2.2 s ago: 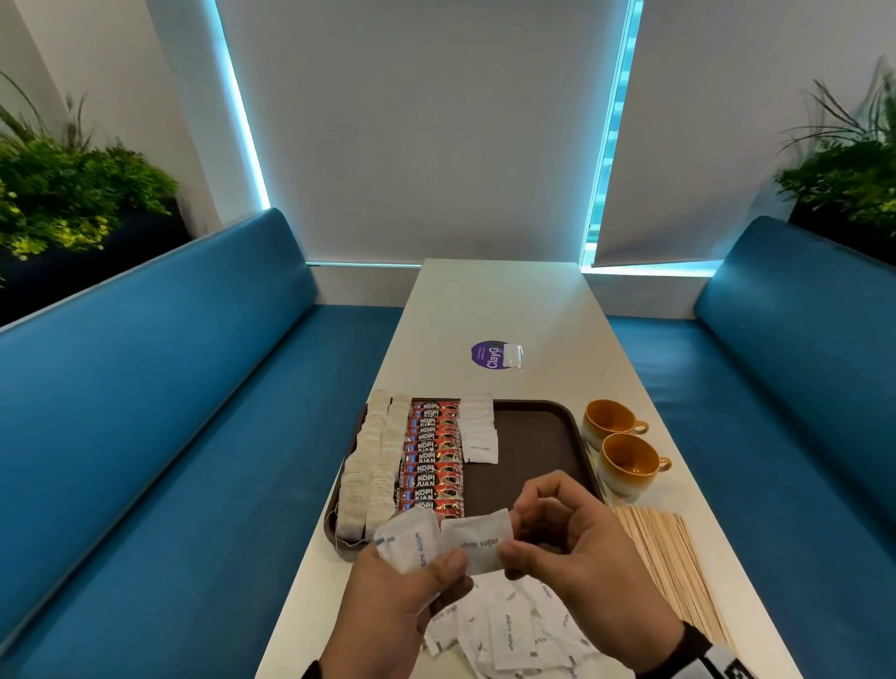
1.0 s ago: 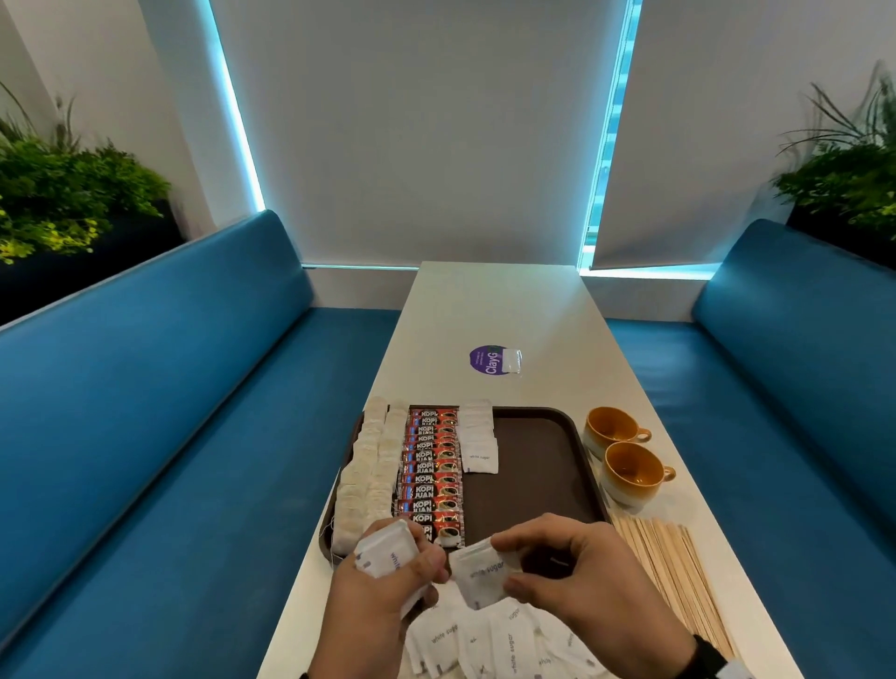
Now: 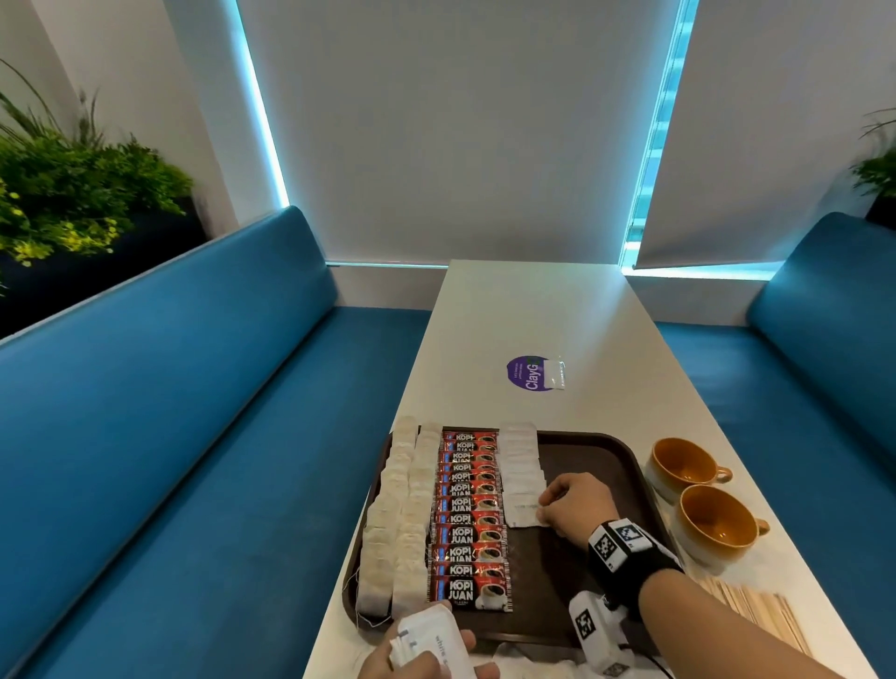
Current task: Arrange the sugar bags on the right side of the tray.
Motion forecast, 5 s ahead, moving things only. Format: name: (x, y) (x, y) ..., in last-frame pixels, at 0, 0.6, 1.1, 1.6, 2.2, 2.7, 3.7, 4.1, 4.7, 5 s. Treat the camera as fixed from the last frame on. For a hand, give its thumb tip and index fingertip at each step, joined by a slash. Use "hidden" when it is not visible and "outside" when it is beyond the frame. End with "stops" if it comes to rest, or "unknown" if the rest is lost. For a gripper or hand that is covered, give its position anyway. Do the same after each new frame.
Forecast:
white sugar packet: hidden (469, 637) (554, 676) outside (566, 677) hidden hidden (532, 532) stops
small stack of white sugar packets: (431, 643) (437, 665) outside outside outside hidden hidden hidden outside outside
left hand: (472, 607)/(463, 623) outside/(478, 638) outside outside (469, 647)/(493, 668) unknown
right hand: (540, 519)/(540, 510) (531, 546)/(531, 542) outside outside outside/(583, 675) unknown

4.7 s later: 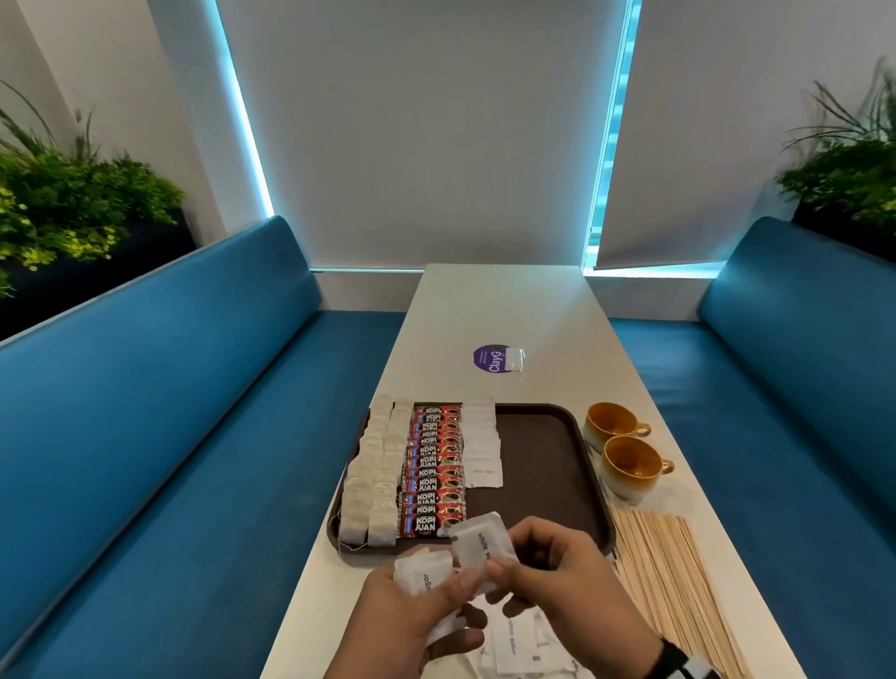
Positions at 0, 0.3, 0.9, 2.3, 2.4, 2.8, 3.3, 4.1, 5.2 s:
white sugar packet: (483, 547) (496, 562) (486, 557) (482, 486) (482, 486) (480, 488) (480, 488) (480, 488) hidden
white sugar packet: hidden hidden hidden hidden hidden (423, 558) (493, 579) (493, 585) (486, 497)
small stack of white sugar packets: (426, 577) (422, 572) (422, 567) (399, 582) (398, 581) (403, 578) (424, 584) (422, 584) (393, 589)
left hand: (487, 589)/(475, 561) (471, 549)/(465, 562) (462, 552)/(468, 544) (408, 580)/(422, 547) (408, 585)/(421, 545) (429, 576)/(437, 542) (469, 582)/(467, 576) (470, 596)/(461, 574) (411, 601)/(415, 563)
right hand: (485, 568)/(492, 562) (509, 562)/(498, 554) (504, 577)/(500, 550) (491, 491)/(494, 483) (489, 487)/(494, 478) (471, 483)/(472, 481) (489, 595)/(493, 590) (514, 601)/(527, 586) (498, 509)/(501, 493)

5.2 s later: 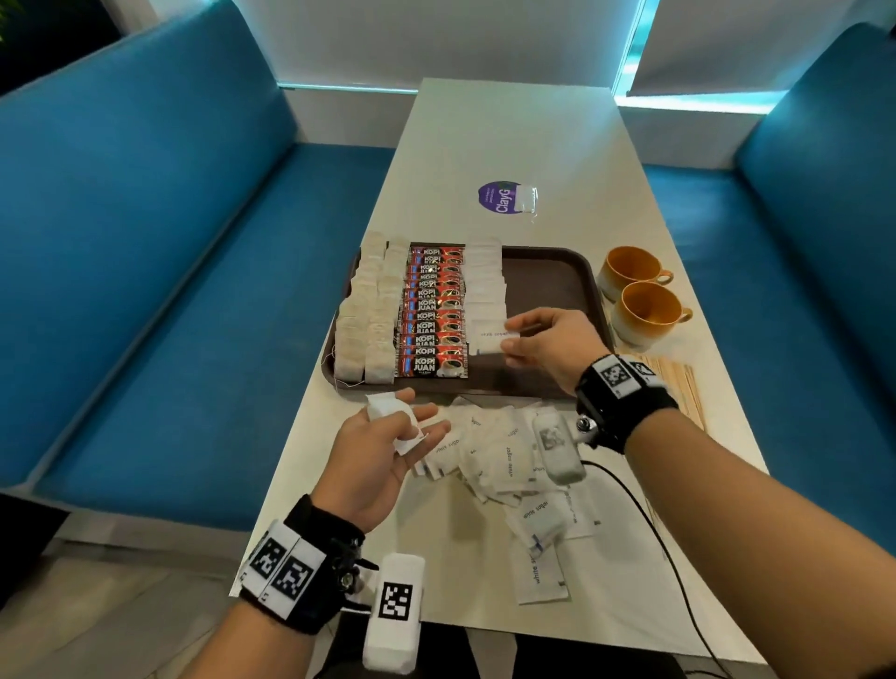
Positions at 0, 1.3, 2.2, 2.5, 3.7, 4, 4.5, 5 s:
white sugar packet: hidden (424, 401) (492, 428) (499, 418) (502, 337) (483, 343) (486, 347) (491, 345)
white sugar packet: hidden hidden hidden hidden hidden (419, 404) (419, 399) (472, 409)
small stack of white sugar packets: (393, 419) (408, 415) (418, 433) (414, 425) (406, 408) (405, 410) (390, 406) hidden
left hand: (411, 429)/(416, 396) (431, 421)/(445, 393) (490, 462)/(454, 437) (479, 445)/(448, 427) (419, 416)/(431, 381) (419, 424)/(435, 391) (415, 415)/(432, 389) (467, 419)/(469, 404)
right hand: (503, 349)/(507, 334) (462, 349)/(467, 341) (520, 432)/(516, 421) (527, 427)/(534, 415) (514, 345)/(512, 332) (491, 345)/(492, 336) (493, 339)/(494, 331) (473, 382)/(471, 367)

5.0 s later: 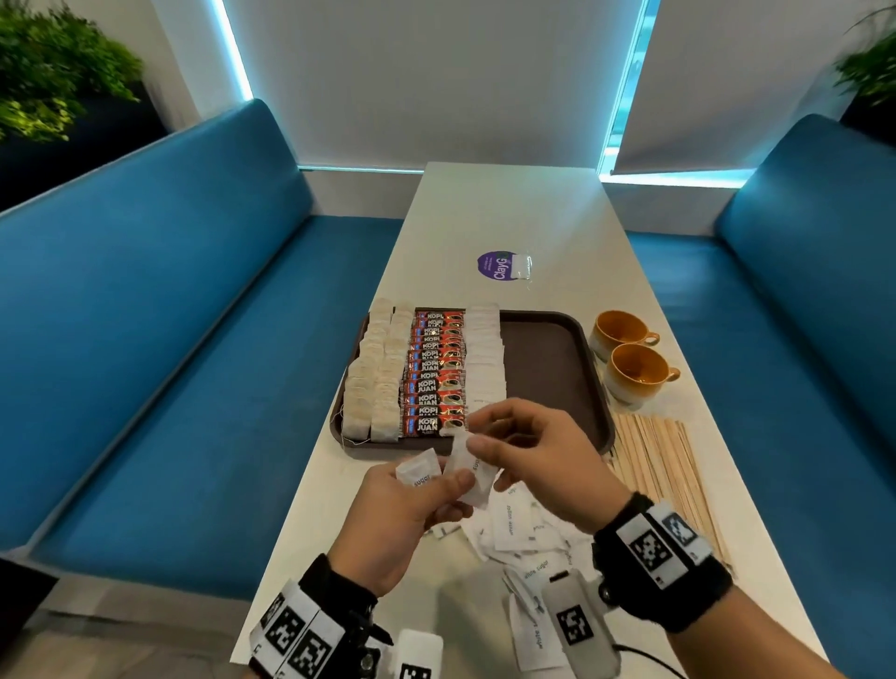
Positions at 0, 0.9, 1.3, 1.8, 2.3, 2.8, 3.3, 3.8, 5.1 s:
white sugar packet: (472, 468) (503, 466) (479, 472) (474, 471) (480, 478) (492, 405) (486, 415) stops
white sugar packet: (419, 469) (410, 469) (439, 476) (425, 479) (418, 470) (431, 494) (413, 482) (432, 467) (480, 465)
left hand: (467, 477)/(469, 463) (459, 479)/(442, 483) (488, 479)/(481, 475) (473, 484)/(475, 462) (461, 463)/(462, 465) (429, 487)/(437, 476) (428, 485)/(417, 474) (443, 481)/(432, 459) (451, 467)/(470, 468)
right hand: (473, 442)/(471, 428) (516, 472)/(525, 435) (500, 491)/(487, 476) (502, 485)/(498, 470) (495, 488)/(488, 452) (506, 414)/(507, 401) (488, 422)/(491, 411) (472, 402)/(474, 400) (509, 466)/(505, 464)

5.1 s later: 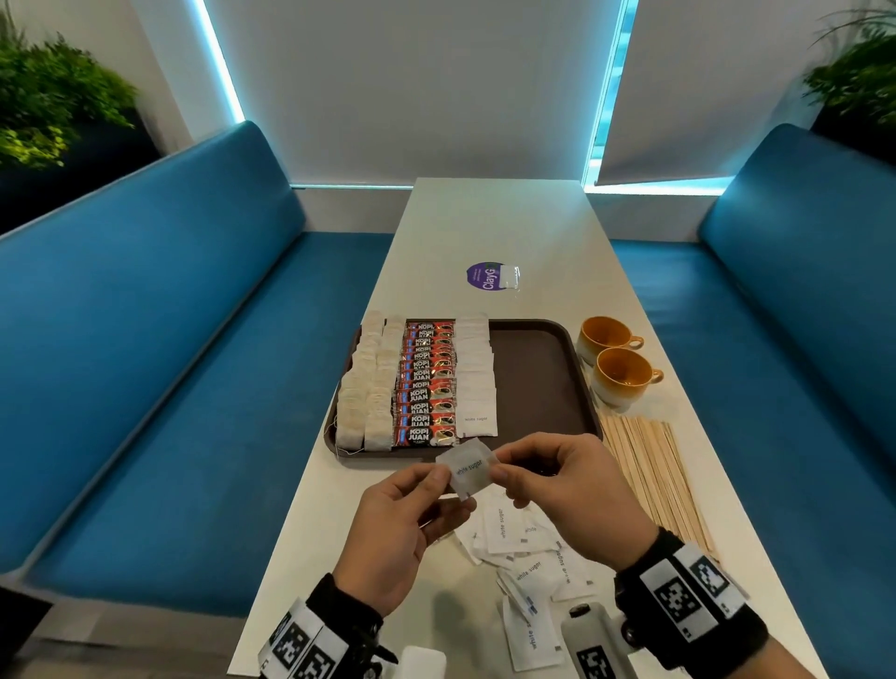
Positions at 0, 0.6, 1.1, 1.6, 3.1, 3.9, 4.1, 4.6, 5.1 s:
white sugar packet: (468, 468) (474, 468) (473, 475) (477, 424) stops
loose pile of white sugar packets: (524, 553) (524, 553) (524, 553) (524, 553) (502, 563) (509, 570) (511, 578) (511, 578) (519, 609)
bunch of white sugar packets: hidden hidden hidden hidden hidden hidden hidden (458, 519) (393, 533)
few white sugar packets: hidden hidden hidden hidden hidden hidden hidden (538, 523) (546, 496)
left hand: (440, 470)/(459, 471) (448, 468)/(468, 469) (446, 457)/(468, 470) (469, 455)/(466, 431) (468, 602)/(491, 536) (484, 555)/(477, 532) (486, 556)/(487, 506) (469, 527)/(470, 521) (408, 536)/(397, 522)
right hand: (495, 467)/(490, 465) (500, 465)/(497, 468) (495, 485)/(487, 467) (495, 432)/(492, 420) (509, 581)/(495, 522) (522, 538)/(529, 488) (523, 540)/(536, 506) (532, 550)/(541, 529) (544, 492)/(559, 510)

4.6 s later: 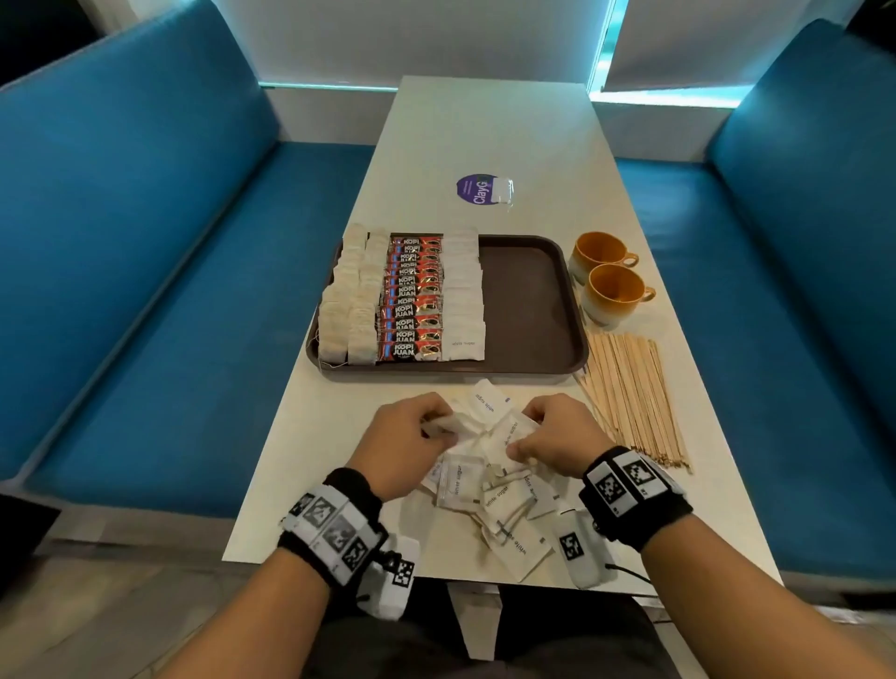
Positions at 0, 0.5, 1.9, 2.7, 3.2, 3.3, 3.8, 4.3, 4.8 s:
loose pile of white sugar packets: (490, 470) (496, 495) (496, 495) (496, 495) (496, 495) (496, 495) (496, 495) (496, 495) (485, 487)
bunch of white sugar packets: (441, 426) (378, 439) (349, 442) (380, 457) (410, 440) (425, 433) (435, 443) (396, 439) (389, 449)
few white sugar packets: (519, 431) (529, 405) (455, 469) (435, 476) (436, 427) (444, 411) hidden hidden hidden
left hand: (452, 433)/(453, 428) (392, 442)/(381, 430) (360, 453)/(359, 431) (376, 463)/(391, 431) (416, 438)/(420, 413) (420, 455)/(440, 408) (459, 430)/(468, 413) (415, 434)/(422, 408) (402, 446)/(416, 414)
right hand: (512, 455)/(522, 436) (527, 401)/(541, 418) (456, 472)/(454, 453) (449, 472)/(436, 457) (433, 442)/(440, 413) (435, 430)/(443, 400) (459, 414)/(448, 401) (493, 501)/(507, 444) (485, 511)/(469, 482)

